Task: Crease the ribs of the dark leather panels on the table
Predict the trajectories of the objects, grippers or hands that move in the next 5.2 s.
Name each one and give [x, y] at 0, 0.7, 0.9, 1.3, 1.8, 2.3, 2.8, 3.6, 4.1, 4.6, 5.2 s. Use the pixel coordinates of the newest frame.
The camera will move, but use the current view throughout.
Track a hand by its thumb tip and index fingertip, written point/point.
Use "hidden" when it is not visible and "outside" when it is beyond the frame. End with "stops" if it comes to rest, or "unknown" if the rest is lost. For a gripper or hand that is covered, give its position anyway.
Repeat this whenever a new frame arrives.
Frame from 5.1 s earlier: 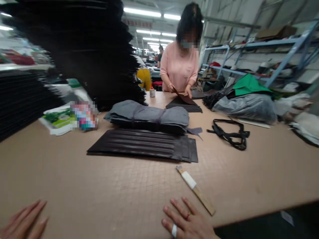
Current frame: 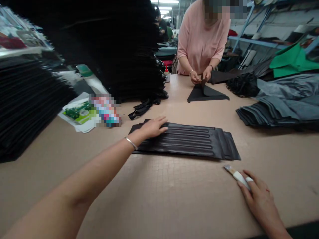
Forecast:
dark ribbed leather panel: [177, 140] [178, 142] [184, 143] [182, 147] [182, 207] [182, 204] [175, 206] [177, 204] [178, 203] [169, 209] [179, 206]
wooden creasing tool with white tape: [242, 180] [248, 181] [250, 182] [254, 183] stops
left hand: [166, 129]/[168, 121] [150, 133]/[150, 129] [134, 134]/[131, 131] [130, 141]/[129, 145] [135, 207]/[141, 192] [161, 197]/[165, 184] [158, 193]/[161, 182] [129, 198]/[133, 186] [127, 201]/[131, 189] [127, 199]/[131, 187] [130, 203]/[134, 188]

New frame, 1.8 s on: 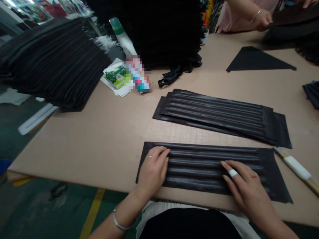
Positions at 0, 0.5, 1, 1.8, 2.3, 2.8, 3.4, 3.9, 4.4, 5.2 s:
dark ribbed leather panel: [207, 170] [207, 168] [199, 167] [201, 166] [202, 166] [193, 168] [204, 169] [205, 166] [196, 167] [223, 157]
left hand: [165, 159]/[169, 150] [186, 158]/[190, 148] [184, 154]/[186, 147] [158, 152]/[161, 144] [157, 153]/[160, 146] [157, 152]/[160, 144] [160, 155]/[163, 145] [155, 155]/[160, 147] [154, 159]/[158, 144] unknown
right hand: [226, 178]/[222, 162] [196, 154]/[192, 147] [190, 151]/[187, 148] [247, 153]/[249, 151] [166, 151]/[164, 150] [210, 148]/[210, 147] [229, 161]/[227, 148] [181, 151]/[178, 148] [224, 152]/[220, 148] [246, 156]/[253, 146]

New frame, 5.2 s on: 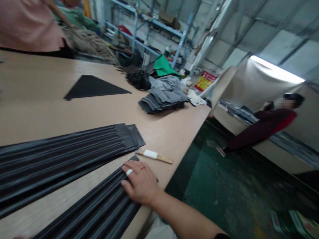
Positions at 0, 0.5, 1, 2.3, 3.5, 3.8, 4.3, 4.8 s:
dark ribbed leather panel: [97, 212] outside outside outside outside outside outside outside
right hand: [123, 183]/[125, 167] [148, 165]/[148, 152] [145, 170]/[138, 169] outside [54, 236]/[46, 234] outside outside [110, 183]/[105, 179]

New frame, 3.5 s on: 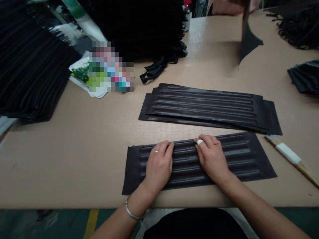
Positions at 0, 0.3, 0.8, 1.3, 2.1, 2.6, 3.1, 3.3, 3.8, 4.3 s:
dark ribbed leather panel: [194, 163] [189, 164] [185, 165] [188, 163] [198, 172] [183, 174] [186, 173] [186, 172] [192, 173] [187, 173]
wooden creasing tool with white tape: [292, 158] [292, 158] [292, 158] [292, 158] [292, 158] [292, 158] [287, 154] [287, 156] [253, 160] [245, 160]
left hand: [167, 153]/[171, 144] [142, 157]/[146, 149] [142, 157]/[144, 148] [145, 158]/[148, 146] [155, 163]/[159, 150] [133, 151]/[135, 138] [146, 147]/[147, 144] [201, 159]/[208, 154] [212, 164]/[217, 152] [134, 182]/[130, 165]
right hand: [199, 146]/[196, 141] [192, 146]/[190, 143] [185, 146]/[184, 146] [232, 141]/[227, 135] [228, 160]/[226, 143] [220, 167]/[212, 155] [276, 152]/[282, 150] [277, 156]/[281, 154] [249, 163]/[251, 162] [240, 163]/[251, 169]

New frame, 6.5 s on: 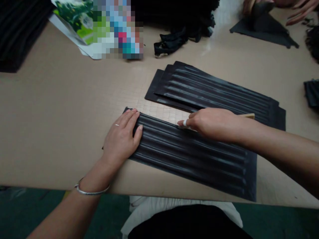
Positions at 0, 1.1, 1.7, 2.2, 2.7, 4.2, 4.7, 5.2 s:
dark ribbed leather panel: [184, 149] [183, 156] [180, 151] [190, 153] [185, 156] [191, 154] [186, 155] [187, 154]
wooden creasing tool with white tape: [214, 122] [196, 135] [202, 146] [279, 171] [196, 138] [219, 157] [160, 147] [260, 175]
left hand: [142, 127]/[141, 113] [139, 128]/[140, 117] [139, 129]/[141, 116] [138, 129]/[141, 114] [138, 129]/[139, 113] [136, 122]/[138, 111] stops
right hand: [188, 127]/[185, 127] [184, 131]/[168, 122] [181, 138]/[168, 129] [278, 176]/[241, 155] [189, 136]/[178, 127] [206, 152]/[191, 139] [149, 138]/[142, 127] [269, 184]/[233, 165]

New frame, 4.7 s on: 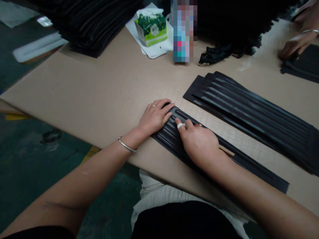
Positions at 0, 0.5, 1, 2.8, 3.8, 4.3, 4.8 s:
dark ribbed leather panel: [209, 156] [208, 156] [210, 157] [201, 151] [211, 157] [210, 155] [211, 159]
wooden creasing tool with white tape: [203, 137] [288, 197] [235, 157] [214, 155] [203, 123] [279, 180] [262, 175]
right hand: [185, 129]/[177, 120] [299, 213]/[258, 180] [230, 158]/[219, 144] [216, 156]/[202, 141] [178, 130]/[181, 124] [278, 176]/[246, 168] [256, 183]/[238, 163]

